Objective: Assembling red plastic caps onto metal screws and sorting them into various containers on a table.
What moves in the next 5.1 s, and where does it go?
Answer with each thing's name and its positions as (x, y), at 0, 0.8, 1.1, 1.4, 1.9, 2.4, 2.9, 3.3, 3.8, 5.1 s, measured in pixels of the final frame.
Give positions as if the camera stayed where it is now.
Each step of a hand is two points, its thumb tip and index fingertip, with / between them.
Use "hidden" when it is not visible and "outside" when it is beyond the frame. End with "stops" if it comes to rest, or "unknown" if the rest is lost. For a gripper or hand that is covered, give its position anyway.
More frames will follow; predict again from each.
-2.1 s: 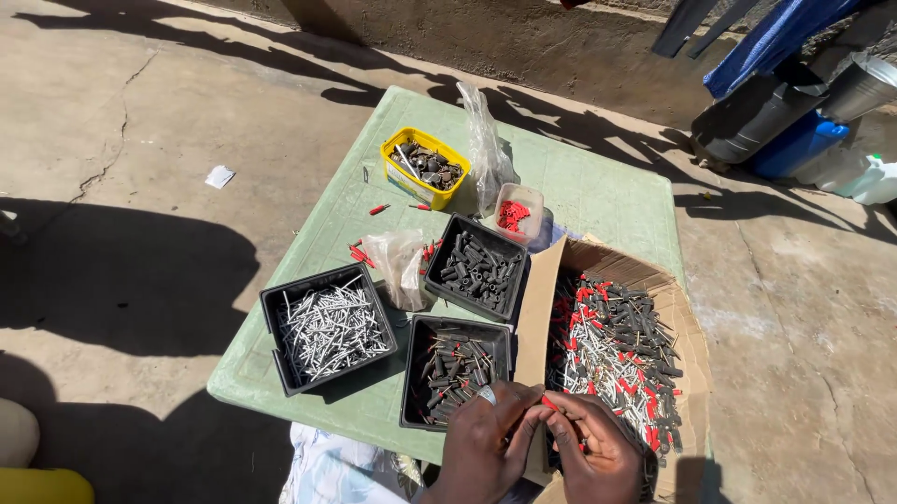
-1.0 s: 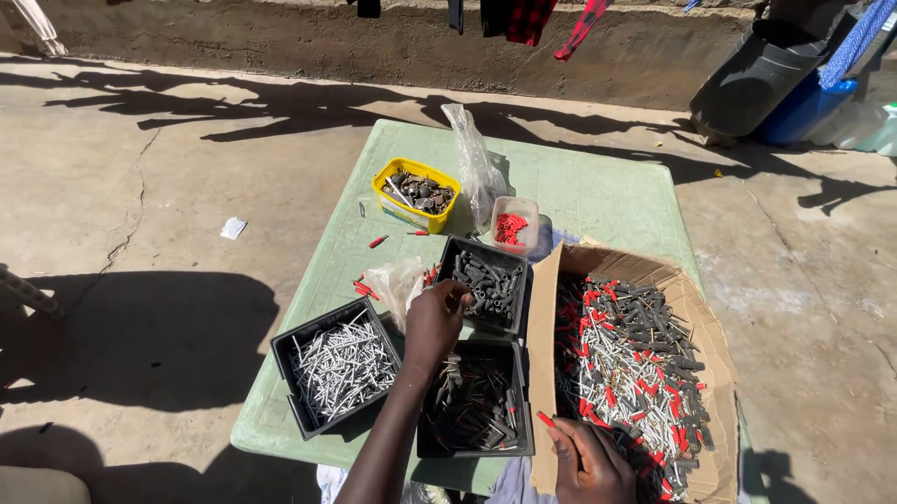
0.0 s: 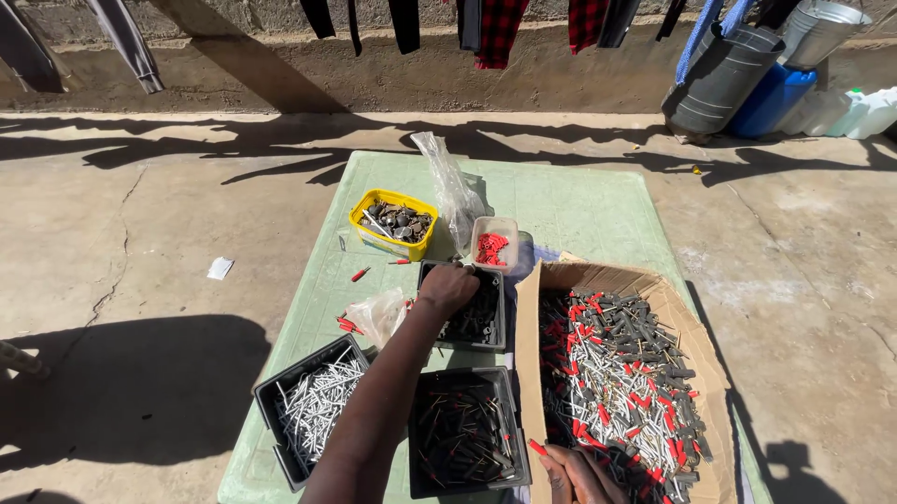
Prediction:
red-capped metal pin: (537, 448) (536, 445) (538, 440) (509, 437) (510, 441) (486, 458) (498, 454) hidden hidden hidden
black plastic sleeve: hidden (462, 306) (455, 362) (489, 428) (493, 438) (474, 450) (488, 447) (494, 456) (491, 465) hidden
left hand: (466, 286)/(468, 289) (466, 304)/(471, 302) (455, 364)/(457, 346) (482, 428)/(492, 419) (486, 435)/(495, 431) (469, 430)/(478, 438) (488, 440)/(496, 425) (490, 465)/(498, 447) (491, 472)/(500, 449) (453, 440)/(453, 425)
right hand: (553, 457)/(541, 448) (550, 456)/(545, 446) (550, 453)/(545, 441) (521, 450)/(516, 439) (521, 451)/(515, 443) (500, 467)/(494, 459) (512, 460)/(509, 460) (533, 470)/(504, 458) (508, 467)/(498, 461) (524, 467)/(518, 454)

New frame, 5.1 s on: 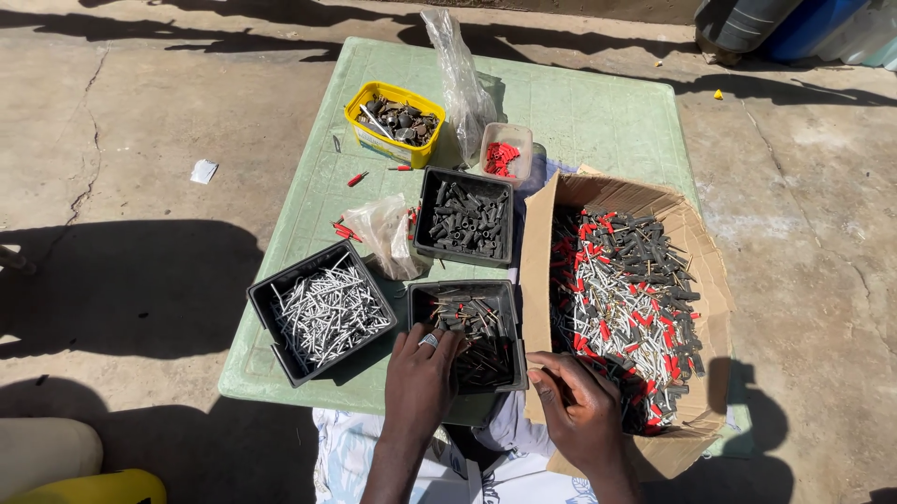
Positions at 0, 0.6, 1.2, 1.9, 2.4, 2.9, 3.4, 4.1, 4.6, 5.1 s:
left hand: (460, 346)/(460, 331) (451, 330)/(456, 312) (458, 314)/(462, 311) (459, 384)/(466, 356) (469, 373)/(472, 357) (468, 368)/(465, 362) (474, 367)/(473, 361) (496, 353)/(484, 343) (482, 324)/(478, 312) (487, 320)/(485, 307)
right hand: (536, 373)/(530, 361) (544, 374)/(533, 368) (550, 372)/(539, 370) (653, 285)/(648, 284) (652, 293)/(643, 279) (659, 305)/(644, 301) (654, 317)/(652, 310) (651, 295)/(645, 292) (662, 282)/(654, 294) (627, 294)/(628, 289)

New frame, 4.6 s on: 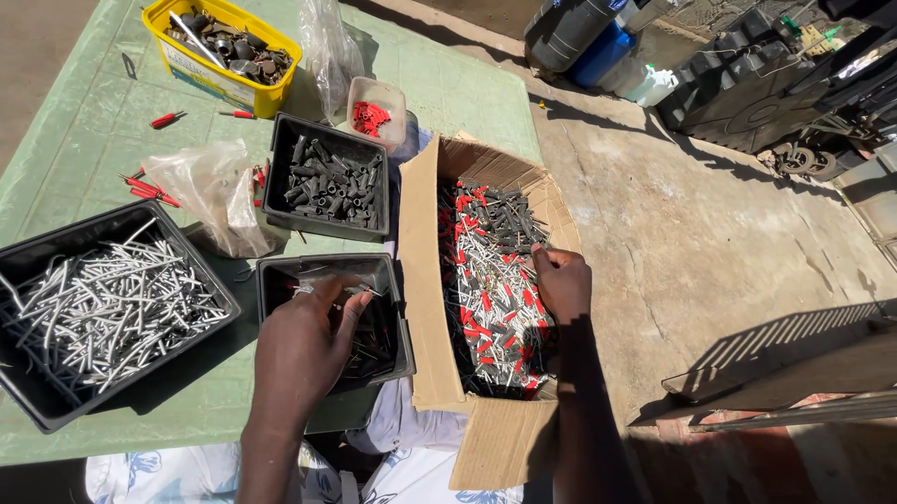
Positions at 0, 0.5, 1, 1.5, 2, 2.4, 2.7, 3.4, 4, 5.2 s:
red-capped metal pin: hidden hidden hidden (472, 189) (449, 198) (448, 197) (458, 190) (377, 283) (369, 295) (382, 292)
black plastic sleeve: hidden hidden hidden hidden hidden (331, 155) (338, 165) (358, 281) (356, 293) (367, 294)
left hand: (366, 300)/(358, 286) (373, 295)/(366, 280) (354, 298)/(343, 291) (323, 253)/(319, 243) (337, 180)/(340, 173) (335, 154)/(338, 152) (344, 167)/(339, 169) (341, 276)/(342, 284) (343, 281)/(340, 290) (371, 291)/(373, 274)
right hand: (536, 250)/(528, 262) (505, 264)/(505, 258) (528, 237)/(520, 229) (465, 192)/(467, 170) (446, 211)/(450, 191) (449, 209)/(442, 188) (458, 201)/(461, 190) (400, 284)/(386, 280) (388, 293)/(377, 296) (391, 283)/(381, 288)

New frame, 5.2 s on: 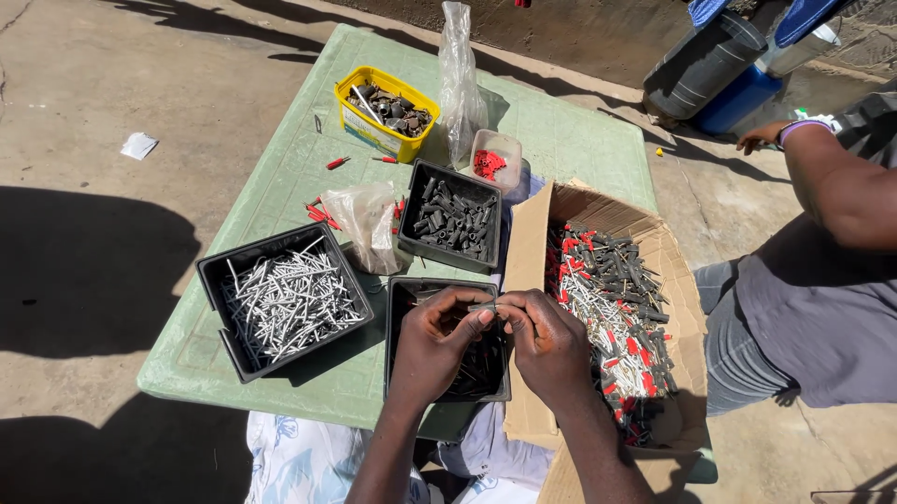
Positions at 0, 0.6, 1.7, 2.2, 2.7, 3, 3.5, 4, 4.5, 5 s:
left hand: (489, 306)/(491, 292) (473, 335)/(482, 319) (462, 323)/(454, 316) (420, 280)/(415, 284) (452, 303)/(444, 301) (454, 305)/(448, 302) (459, 308)/(452, 303) (487, 316)/(487, 300) (508, 320)/(510, 310) (514, 328)/(521, 330)
right hand: (506, 301)/(497, 304) (499, 317)/(502, 327) (574, 284)/(563, 275) (637, 279)/(620, 273) (656, 323)/(642, 317) (605, 336)/(613, 340) (609, 337)/(603, 335) (600, 315)/(598, 306) (525, 328)/(526, 307) (532, 328)/(540, 302)

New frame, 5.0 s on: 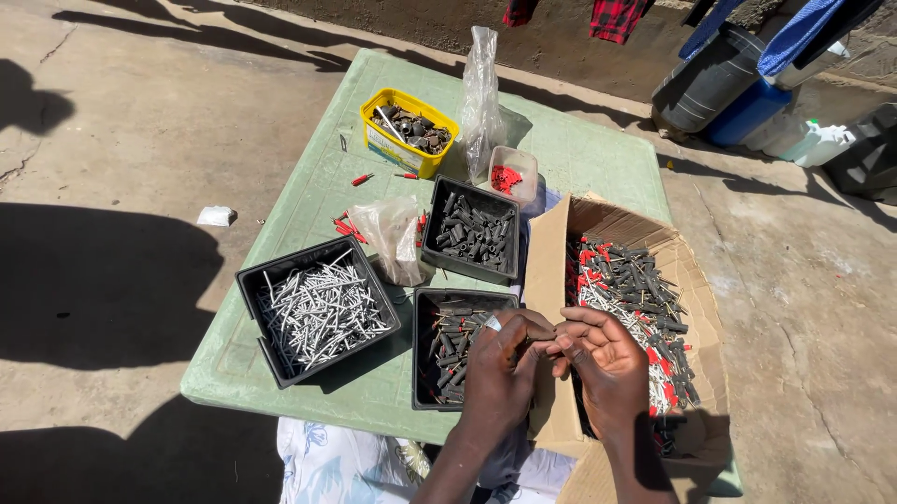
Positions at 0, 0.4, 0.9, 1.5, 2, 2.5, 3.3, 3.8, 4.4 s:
red-capped metal pin: (555, 336) (534, 334) (525, 326) (522, 332) (518, 332) (521, 334) (521, 333) (535, 327) (539, 334)
black plastic sleeve: hidden hidden hidden hidden hidden hidden hidden (506, 213) (524, 331)
left hand: (544, 337)/(551, 338) (520, 326)/(526, 335) (488, 257)/(494, 256) (491, 221)/(478, 201) (472, 208)/(482, 213) (484, 221)/(483, 217) (495, 214)/(484, 206) (509, 216)/(514, 208) (521, 321)/(518, 328)
right hand: (559, 338)/(565, 313) (544, 346)/(530, 348) (542, 346)/(536, 346) (542, 349)/(538, 353) (537, 348)/(531, 348) (541, 348)/(533, 349) (541, 350)/(533, 349) (553, 348)/(548, 335) (556, 353)/(549, 341)

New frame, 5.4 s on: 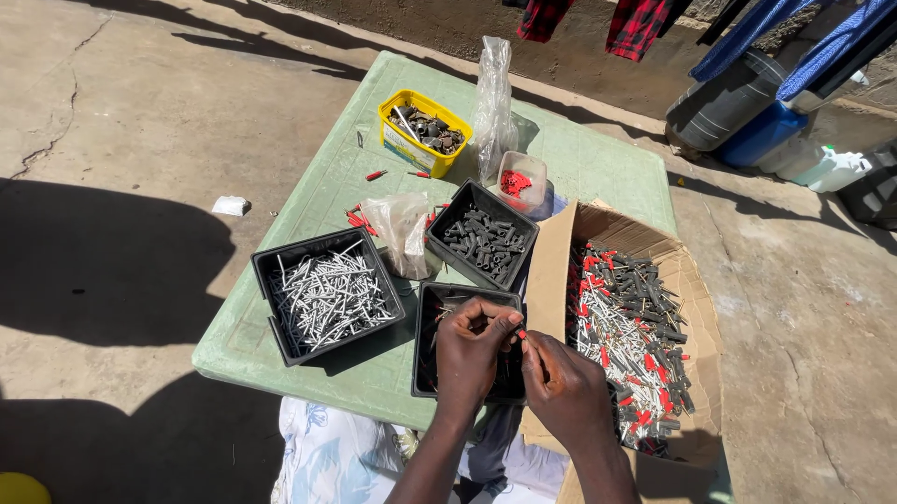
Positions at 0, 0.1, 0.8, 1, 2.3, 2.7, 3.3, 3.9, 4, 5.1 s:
left hand: (519, 314)/(515, 322) (522, 315)/(521, 321) (522, 322)/(521, 308) (516, 318)/(521, 306) (519, 333)/(525, 338) (516, 338)/(526, 333) (473, 362)/(488, 354) (463, 303)/(465, 315) (456, 300)/(461, 308) (477, 315)/(476, 313)
right hand: (531, 348)/(524, 338) (534, 343)/(530, 336) (540, 344)/(533, 335) (537, 346)/(532, 338) (533, 343)/(523, 337) (539, 348)/(528, 340) (535, 340)/(540, 319) (667, 318)/(655, 310) (716, 294)/(712, 293) (639, 341)/(648, 343)

